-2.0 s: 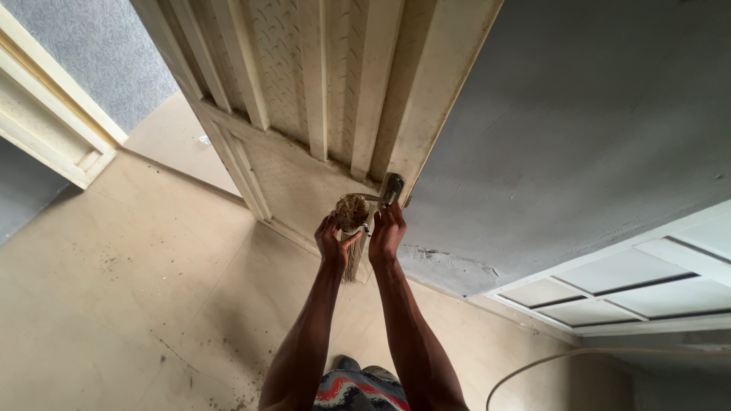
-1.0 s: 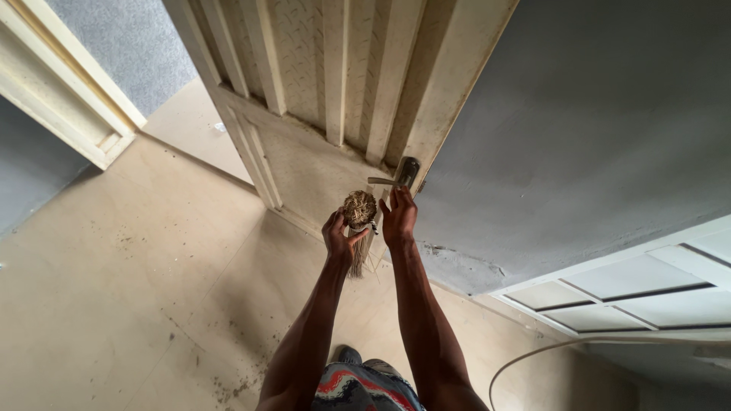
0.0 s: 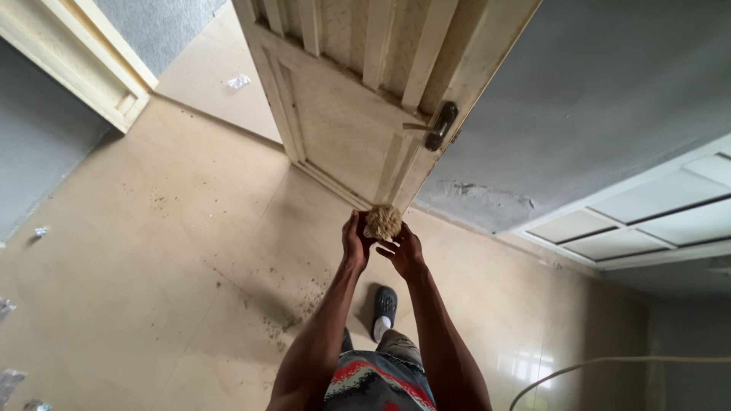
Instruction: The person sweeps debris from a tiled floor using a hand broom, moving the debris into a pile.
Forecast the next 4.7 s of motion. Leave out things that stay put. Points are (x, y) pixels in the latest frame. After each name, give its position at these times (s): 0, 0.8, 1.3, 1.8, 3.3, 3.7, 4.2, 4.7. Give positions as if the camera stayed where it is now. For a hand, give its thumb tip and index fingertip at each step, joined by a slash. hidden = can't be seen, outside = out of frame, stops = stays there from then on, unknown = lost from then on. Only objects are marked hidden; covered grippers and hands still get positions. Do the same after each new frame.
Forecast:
straw hand broom: (383, 224) (368, 297) (369, 338) (390, 363) (337, 339) (370, 316) (345, 297) (343, 285)
dirt and debris: (291, 317) (291, 317) (291, 317) (291, 317) (288, 315) (293, 306) (295, 302) (297, 301)
left hand: (353, 211)/(371, 212) (350, 299)/(364, 313) (379, 369)/(366, 362) (367, 386)/(368, 381) (308, 361)/(316, 360) (309, 348)/(318, 347) (330, 330)/(337, 331) (332, 316)/(341, 318)
right hand: (402, 224)/(389, 222) (377, 313)/(366, 312) (379, 406)/(376, 382) outside/(398, 390) (342, 394)/(354, 369) (367, 369)/(383, 347) (369, 349)/(372, 325) (364, 326)/(366, 309)

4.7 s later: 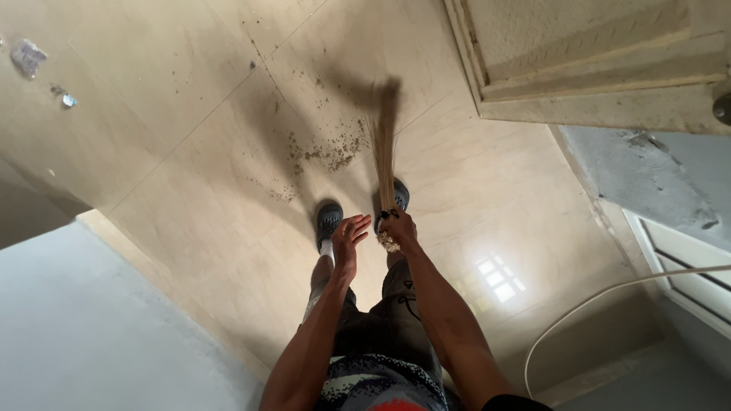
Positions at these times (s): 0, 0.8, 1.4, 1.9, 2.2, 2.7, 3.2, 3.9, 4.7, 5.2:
straw hand broom: (385, 169) (384, 151) (370, 135) (371, 134) (344, 114) (365, 88) (338, 83) (360, 177) (386, 232) (417, 263)
dirt and debris: (328, 148) (327, 151) (323, 149) (322, 150) (318, 152) (321, 149) (322, 169) stops
left hand: (351, 218)/(361, 217) (355, 214)/(366, 210) (331, 214)/(346, 211) (312, 200)/(330, 195) (306, 189)/(327, 184) (328, 157)/(348, 150) (371, 145)/(363, 142) (403, 253)/(399, 236) (459, 318)/(438, 291) (501, 330)/(487, 304)
right hand: (382, 229)/(395, 207) (386, 214)/(398, 187) (369, 195)/(378, 179) (363, 188)/(380, 169) (351, 178)/(361, 157) (380, 146)/(383, 136) (370, 142)/(371, 137) (385, 191)/(388, 216) (402, 223)/(408, 226) (430, 231)/(441, 240)

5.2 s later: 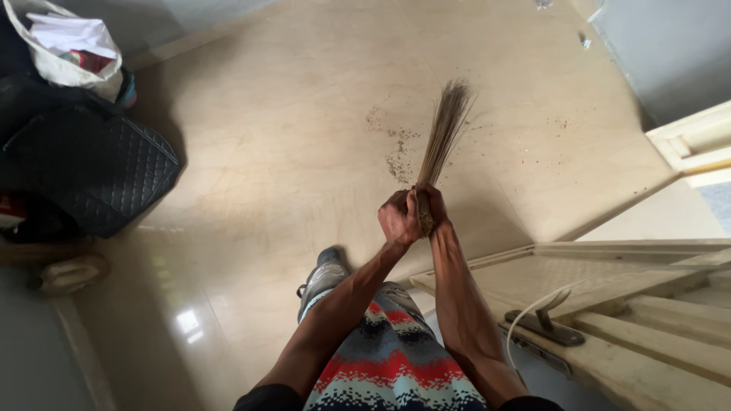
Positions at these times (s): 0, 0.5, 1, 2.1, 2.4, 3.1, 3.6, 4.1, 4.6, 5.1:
straw hand broom: (434, 160) (420, 147) (387, 149) (388, 211) (406, 229) (420, 212) (432, 217) (429, 224) (410, 212) (429, 201)
dirt and debris: (397, 154) (397, 154) (397, 154) (397, 154) (401, 159) (404, 154) (402, 157) (405, 161) (412, 161) (411, 159)
left hand: (412, 191)/(414, 192) (378, 174)/(384, 181) (356, 169)/(355, 166) (370, 217)/(377, 226) (390, 215)/(396, 225) (405, 210)/(411, 221) (403, 211)/(409, 222) (400, 208)/(406, 220) (401, 205)/(407, 216) (400, 203)/(406, 213)
right hand: (421, 185)/(413, 191) (404, 170)/(393, 178) (379, 172)/(372, 174) (393, 259)/(403, 237) (419, 274)/(423, 256) (430, 263)/(437, 247) (438, 263)/(445, 251) (435, 267)/(441, 256) (424, 260)/(429, 246) (436, 244)/(440, 234)

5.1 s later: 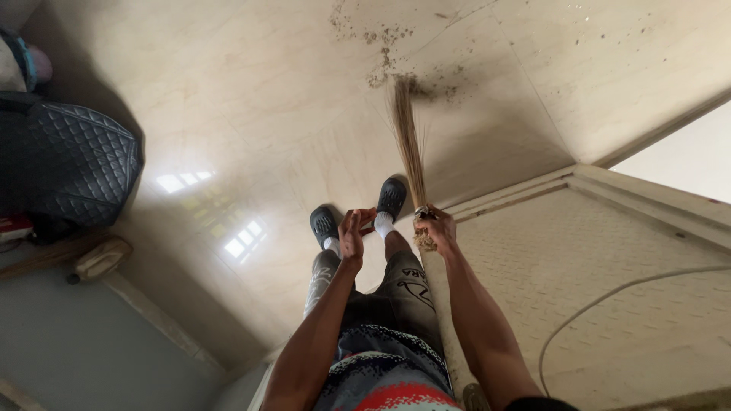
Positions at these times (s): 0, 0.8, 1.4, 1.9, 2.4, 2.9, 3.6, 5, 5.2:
straw hand broom: (412, 163) (384, 166) (385, 156) (396, 160) (389, 172) (366, 157) (372, 129) (374, 111) (383, 101)
dirt and debris: (400, 73) (394, 60) (387, 52) (387, 53) (389, 49) (386, 49) (383, 42) (398, 24) (397, 15)
left hand: (355, 209)/(369, 211) (341, 194)/(357, 198) (330, 184)/(348, 189) (329, 178)/(346, 183) (334, 177)/(350, 183) (334, 175)/(351, 179) (311, 161)/(329, 167) (319, 143)/(337, 147) (322, 140)/(340, 147)
right hand: (419, 225)/(428, 204) (395, 232)/(406, 208) (391, 223)/(401, 203) (398, 219)/(404, 204) (397, 229)/(407, 210) (376, 225)/(388, 203) (379, 198)/(390, 179) (381, 171)/(390, 158) (392, 164)/(401, 144)

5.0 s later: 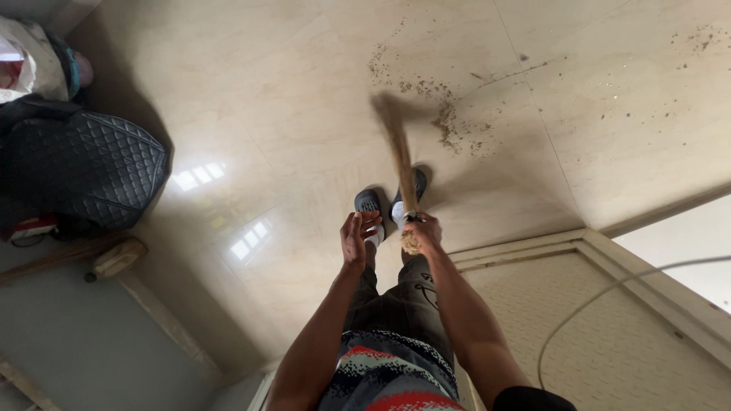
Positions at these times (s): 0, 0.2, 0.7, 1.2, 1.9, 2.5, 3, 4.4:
straw hand broom: (404, 171) (416, 168) (422, 177) (405, 182) (401, 170) (410, 152) (408, 146) (358, 135)
dirt and debris: (443, 112) (445, 110) (448, 114) (452, 112) (453, 107) (453, 104) (450, 106) (445, 87)
left hand: (355, 213)/(371, 215) (359, 211)/(373, 215) (362, 209)/(377, 213) (370, 206)/(385, 210) (368, 196)/(383, 199) (362, 189)/(377, 192) (354, 176)/(371, 180) (332, 144)/(351, 153)
right hand: (404, 230)/(414, 215) (418, 229)/(427, 209) (421, 232)/(431, 215) (411, 240)/(421, 219) (410, 224)/(417, 204) (418, 221)/(427, 201) (409, 204)/(419, 191) (365, 207)/(379, 179)

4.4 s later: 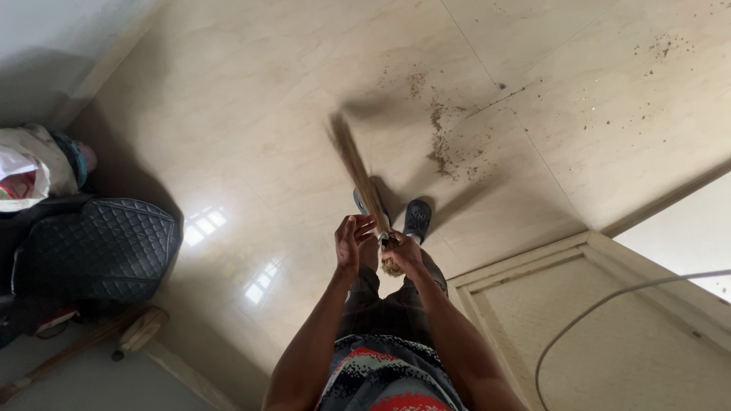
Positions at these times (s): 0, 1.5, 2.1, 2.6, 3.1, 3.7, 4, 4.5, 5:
straw hand broom: (365, 191) (385, 178) (400, 163) (397, 147) (379, 144) (417, 133) (363, 140) (411, 120) (387, 121)
dirt and debris: (440, 137) (435, 124) (438, 123) (440, 119) (449, 115) (444, 114) stops
left hand: (349, 215)/(366, 218) (343, 200)/(359, 204) (338, 195)/(356, 199) (339, 176)/(355, 180) (357, 161)/(372, 167) (347, 162)/(363, 168) (346, 156)/(362, 163) (340, 152)/(358, 159) (339, 142)/(356, 150)
right hand: (384, 258)/(391, 228) (393, 241)/(404, 219) (400, 230)/(411, 208) (395, 201)/(404, 186) (387, 210)/(392, 191) (411, 193)/(421, 176) (377, 197)/(383, 177) (407, 179)/(418, 163) (389, 175)/(397, 161)

